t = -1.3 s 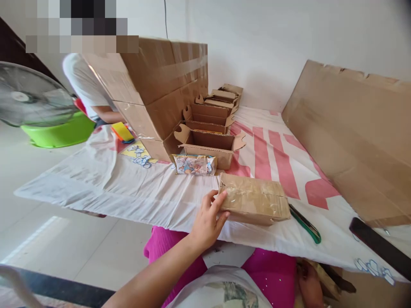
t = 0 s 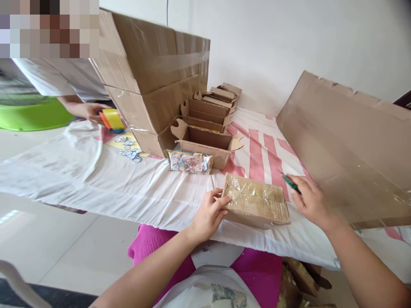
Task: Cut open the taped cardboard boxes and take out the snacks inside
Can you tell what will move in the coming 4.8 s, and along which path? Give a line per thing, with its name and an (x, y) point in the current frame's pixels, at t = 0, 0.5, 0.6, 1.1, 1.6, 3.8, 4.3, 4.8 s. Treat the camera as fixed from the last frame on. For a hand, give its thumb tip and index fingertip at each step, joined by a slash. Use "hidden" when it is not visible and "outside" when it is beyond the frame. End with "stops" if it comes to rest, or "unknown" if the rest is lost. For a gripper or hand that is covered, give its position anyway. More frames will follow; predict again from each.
small taped cardboard box: (255, 201) (253, 208) (253, 208) (255, 207) (255, 207) (247, 213) (254, 210) (252, 206)
green utility knife: (292, 184) (251, 193) (252, 192) (244, 189) (242, 190) hidden hidden (302, 231)
left hand: (224, 209)/(231, 198) (224, 209)/(231, 197) (224, 209)/(231, 197) (224, 210)/(231, 198) (224, 210)/(231, 199) (214, 229)/(225, 227) (216, 199)/(213, 186) (211, 220)/(212, 220)
right hand: (292, 191)/(285, 177) (252, 197)/(241, 185) (252, 195)/(242, 182) (248, 190)/(235, 184) (251, 192)/(236, 189) unknown

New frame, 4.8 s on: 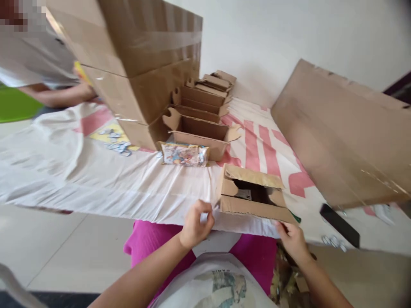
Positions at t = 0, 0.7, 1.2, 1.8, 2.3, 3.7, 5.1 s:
small taped cardboard box: (252, 195) (252, 195) (252, 195) (240, 197) (252, 205) (248, 202) (249, 202)
left hand: (211, 211)/(213, 211) (232, 233)/(239, 234) (228, 232)/(235, 232) (205, 196)/(210, 198) (219, 212)/(224, 209) (231, 192)/(239, 174) (228, 187)/(234, 177)
right hand: (275, 222)/(273, 227) (334, 232)/(330, 239) (335, 237)/(338, 248) (266, 233)/(284, 211) (298, 218)/(288, 215) (274, 204)/(266, 201) (250, 180)/(248, 176)

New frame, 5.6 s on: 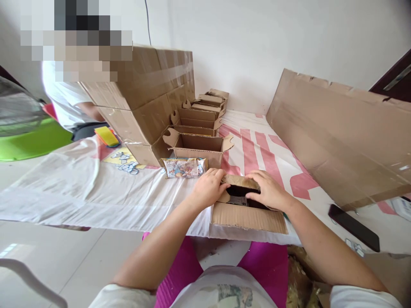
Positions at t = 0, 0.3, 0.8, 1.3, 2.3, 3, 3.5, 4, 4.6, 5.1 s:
small taped cardboard box: (247, 205) (247, 196) (249, 196) (245, 195) (246, 194) (246, 191) stops
left hand: (228, 184)/(226, 179) (222, 169)/(219, 164) (242, 198)/(237, 198) (209, 187)/(210, 187) (213, 200)/(222, 192) (220, 195)/(222, 182) stops
right hand: (246, 193)/(244, 179) (268, 172)/(270, 166) (253, 196)/(256, 191) (271, 193)/(269, 185) (278, 205)/(269, 189) (275, 199)/(277, 185) (236, 212)/(233, 208) (236, 202)/(235, 207) (244, 190)/(242, 194) (249, 183)/(248, 187)

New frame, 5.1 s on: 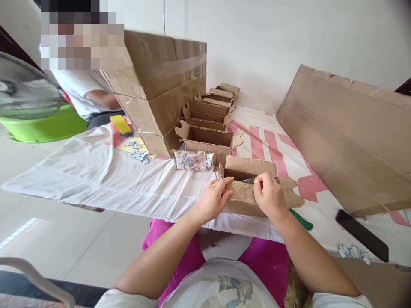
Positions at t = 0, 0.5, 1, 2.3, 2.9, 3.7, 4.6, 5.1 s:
small taped cardboard box: (253, 187) (253, 187) (252, 187) (259, 187) (257, 189) (260, 189) (255, 187) (247, 179)
green utility knife: (301, 220) (301, 220) (301, 220) (301, 220) (301, 220) (290, 215) (283, 197) (268, 189)
strip of clear tape: (248, 181) (251, 179) (263, 183) hidden hidden hidden hidden hidden
left hand: (230, 190)/(234, 178) (230, 190)/(234, 179) (230, 191)/(234, 180) (250, 186)/(249, 189) (246, 186)/(249, 191) (255, 181)/(253, 184) (247, 185)/(249, 186) (245, 183)/(247, 184)
right hand: (259, 180)/(257, 184) (265, 181)/(263, 183) (276, 189)/(267, 178) (274, 192)/(268, 183) (265, 186)/(260, 188) (292, 217)/(290, 208) (294, 201)/(281, 191) (276, 193)/(264, 184)

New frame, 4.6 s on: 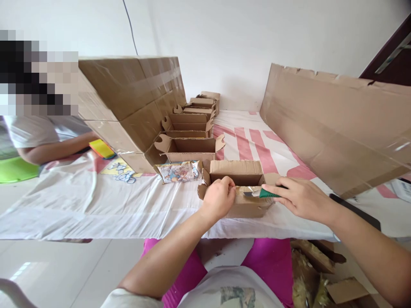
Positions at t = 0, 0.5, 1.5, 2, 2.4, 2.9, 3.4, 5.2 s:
small taped cardboard box: (239, 188) (230, 182) (234, 184) (230, 184) (227, 183) (229, 183) (229, 183) (224, 185)
green utility knife: (267, 193) (252, 188) (261, 220) (239, 224) (249, 235) (242, 221) (251, 217) (276, 227)
left hand: (231, 188)/(233, 189) (229, 186)/(231, 187) (233, 186)/(232, 193) (231, 190)/(232, 191) (228, 186)/(231, 188) (229, 188)/(232, 188) (227, 182)/(230, 183) (244, 232)/(256, 231)
right hand: (276, 196)/(263, 188) (259, 191)/(247, 184) (255, 213)/(249, 195) (237, 210)/(240, 192) (241, 218)/(239, 198) (237, 205)/(235, 195) (243, 200)/(240, 188) (257, 218)/(256, 210)

